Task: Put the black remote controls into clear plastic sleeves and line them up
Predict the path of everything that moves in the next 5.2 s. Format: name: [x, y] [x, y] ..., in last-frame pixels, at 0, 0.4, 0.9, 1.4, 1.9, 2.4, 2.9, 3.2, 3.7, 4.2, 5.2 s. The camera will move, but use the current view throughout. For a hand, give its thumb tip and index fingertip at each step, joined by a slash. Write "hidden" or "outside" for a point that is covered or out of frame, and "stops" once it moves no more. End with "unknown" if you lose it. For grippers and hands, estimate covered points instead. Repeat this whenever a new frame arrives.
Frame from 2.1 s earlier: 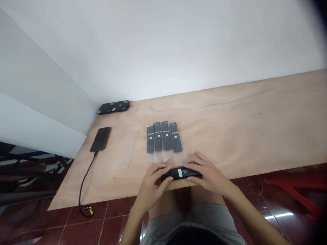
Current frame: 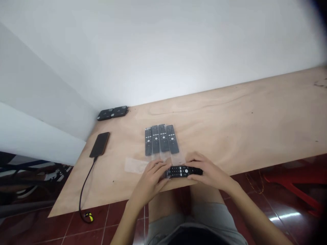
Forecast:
black remote control: [184, 171] [181, 172] [175, 174] [173, 173] [149, 181] [186, 170] [210, 161] [193, 147] [178, 134] stops
clear plastic sleeve: [146, 167] [145, 168] [142, 182] [145, 182] [154, 180] [191, 168] [213, 162] [194, 150] [179, 138] [181, 141] [181, 141]
left hand: [168, 177]/[172, 165] [170, 181]/[173, 171] [168, 181]/[171, 165] [165, 181]/[168, 165] [176, 177]/[181, 164] [174, 181]/[176, 169] [159, 170]/[161, 159] [161, 168]/[164, 159] [162, 170]/[164, 162] [159, 170]/[162, 169] [152, 161]/[152, 150]
right hand: [187, 178]/[181, 168] [184, 178]/[178, 168] [180, 179]/[173, 166] [192, 167]/[184, 158] [177, 175]/[172, 159] [210, 161]/[206, 151] [217, 167]/[213, 160] [197, 158]/[194, 149] [179, 141]/[178, 135] [186, 164]/[180, 159] [181, 173]/[175, 162]

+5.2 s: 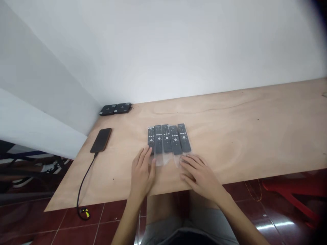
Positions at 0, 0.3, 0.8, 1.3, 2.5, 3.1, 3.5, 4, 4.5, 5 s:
black remote control: [151, 141] [150, 147] [162, 173] [162, 173] [165, 175] [167, 175] [192, 171] [179, 178] [152, 166] [149, 148]
clear plastic sleeve: [151, 145] [150, 151] [168, 174] [168, 173] [169, 175] [168, 175] [155, 171] [135, 162] [130, 158] [134, 149]
left hand: [155, 161]/[155, 150] [154, 167]/[157, 158] [163, 181]/[170, 170] [162, 179]/[166, 168] [160, 181]/[165, 170] [159, 181]/[165, 171] [140, 175]/[146, 170] [140, 173]/[141, 171] [135, 177]/[136, 172] [133, 165]/[137, 160]
right hand: [183, 176]/[178, 164] [186, 171]/[181, 164] [201, 168]/[193, 164] [189, 172]/[187, 175] [181, 174]/[180, 177] [183, 172]/[183, 172] [209, 168]/[207, 162] [196, 182]/[192, 178] [162, 180]/[157, 173] [151, 169]/[146, 163]

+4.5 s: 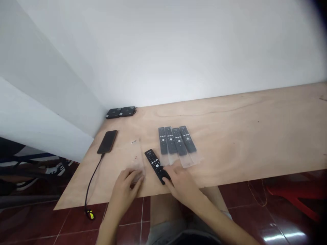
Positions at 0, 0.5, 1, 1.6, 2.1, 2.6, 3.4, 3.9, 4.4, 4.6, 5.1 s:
black remote control: [157, 166] [154, 149] [154, 144] [154, 145] [156, 143] stops
black remote control: [163, 141] [163, 141] [162, 142] [177, 168] [178, 174] [173, 175] [173, 178] [173, 178] [172, 179] [174, 178] [195, 174]
clear plastic sleeve: [136, 158] [139, 150] stops
clear plastic sleeve: [163, 146] [163, 146] [163, 146] [181, 171] [183, 175] [181, 173] [178, 177] [177, 177] [175, 178] [176, 177] [161, 178]
left hand: [141, 177]/[141, 173] [139, 166]/[142, 161] [139, 166]/[140, 158] [154, 161]/[156, 155] [169, 170]/[172, 161] [170, 181]/[171, 171] [167, 181]/[171, 170] [168, 183]/[170, 171] [167, 183]/[169, 172] [167, 183]/[169, 172] [148, 182]/[153, 176]
right hand: [167, 179]/[162, 173] [156, 169]/[151, 163] [158, 166]/[157, 154] [190, 184]/[184, 183] [194, 182]/[186, 180] [207, 169]/[203, 168] [193, 172]/[194, 182] [190, 173]/[190, 175] [186, 173]/[186, 175] [189, 173]/[188, 175] [210, 171]/[206, 165]

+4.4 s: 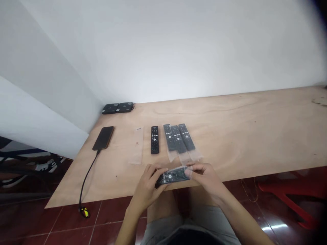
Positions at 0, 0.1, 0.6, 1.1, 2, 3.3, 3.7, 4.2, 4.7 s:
black remote control: [171, 176] [173, 175] [194, 172] [186, 176] [172, 170] [166, 153] [162, 142] [163, 139] [165, 138]
clear plastic sleeve: [174, 175] [175, 175] [159, 176] [144, 179] [127, 152] [136, 144] stops
left hand: [166, 181]/[168, 169] [165, 180]/[168, 169] [147, 179]/[151, 173] [124, 176]/[117, 172] [126, 128]/[123, 123] [156, 150]/[159, 143] [159, 157]/[163, 150] [162, 153]/[163, 146] [162, 151]/[165, 144]
right hand: [186, 171]/[185, 173] [188, 170]/[187, 172] [209, 168]/[205, 163] [200, 175]/[198, 173] [184, 179]/[175, 170] [170, 169]/[164, 164] [164, 156]/[159, 150] [172, 152]/[169, 142] [172, 154]/[171, 146]

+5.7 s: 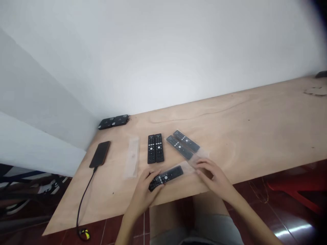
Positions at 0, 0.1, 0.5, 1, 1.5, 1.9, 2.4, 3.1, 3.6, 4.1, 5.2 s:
black remote control: [166, 177] [166, 178] [167, 183] [166, 183] [192, 177] [178, 182] [189, 176] [184, 172] [176, 158] [165, 146] [167, 146]
clear plastic sleeve: [173, 174] [173, 175] [172, 181] [169, 182] [185, 178] [173, 184] [155, 188] [153, 194] [156, 194] [157, 192] [163, 182]
left hand: [161, 183]/[161, 170] [161, 183]/[162, 172] [161, 187]/[162, 180] [160, 188]/[162, 180] [150, 182]/[153, 182] [153, 182]/[152, 189] [134, 193]/[135, 194] [131, 196]/[132, 197] [132, 195]/[133, 196] [135, 195]/[135, 192] [142, 172]/[139, 163]
right hand: [198, 171]/[194, 168] [195, 172]/[192, 170] [189, 170]/[186, 177] [182, 179]/[183, 180] [207, 174]/[205, 173] [195, 177]/[197, 180] [203, 174]/[202, 168] [199, 177]/[202, 184] [181, 174]/[174, 170] [167, 161]/[162, 158] [168, 179]/[168, 183]

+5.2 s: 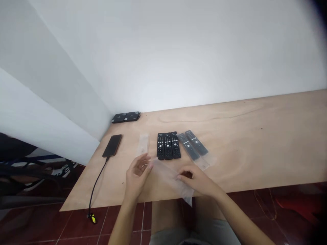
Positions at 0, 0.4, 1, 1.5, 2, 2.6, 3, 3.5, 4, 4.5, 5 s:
black remote control: [189, 146] [189, 146] [189, 146] [189, 146] [189, 146] [195, 159] [191, 183] [175, 174] stops
clear plastic sleeve: [171, 178] [156, 163] [140, 152] [142, 151] [146, 149] stops
clear plastic sleeve: [192, 151] [192, 151] [192, 151] [192, 151] [192, 151] [199, 163] [195, 184] [182, 171] [181, 171] [181, 171] [179, 174]
left hand: [152, 165]/[149, 157] [150, 157]/[147, 152] [145, 143]/[142, 136] [152, 143]/[149, 136] [154, 141]/[152, 135] [170, 166]/[174, 164] [190, 190]/[189, 174] [172, 179]/[173, 167] stops
right hand: [177, 176]/[176, 180] [175, 168]/[173, 170] [175, 168]/[175, 174] [176, 169]/[176, 175] [178, 169]/[176, 173] [201, 171]/[197, 167] [203, 192]/[197, 189] [204, 170]/[201, 170] [195, 169]/[193, 172] [195, 166]/[195, 177] [188, 173]/[188, 175]

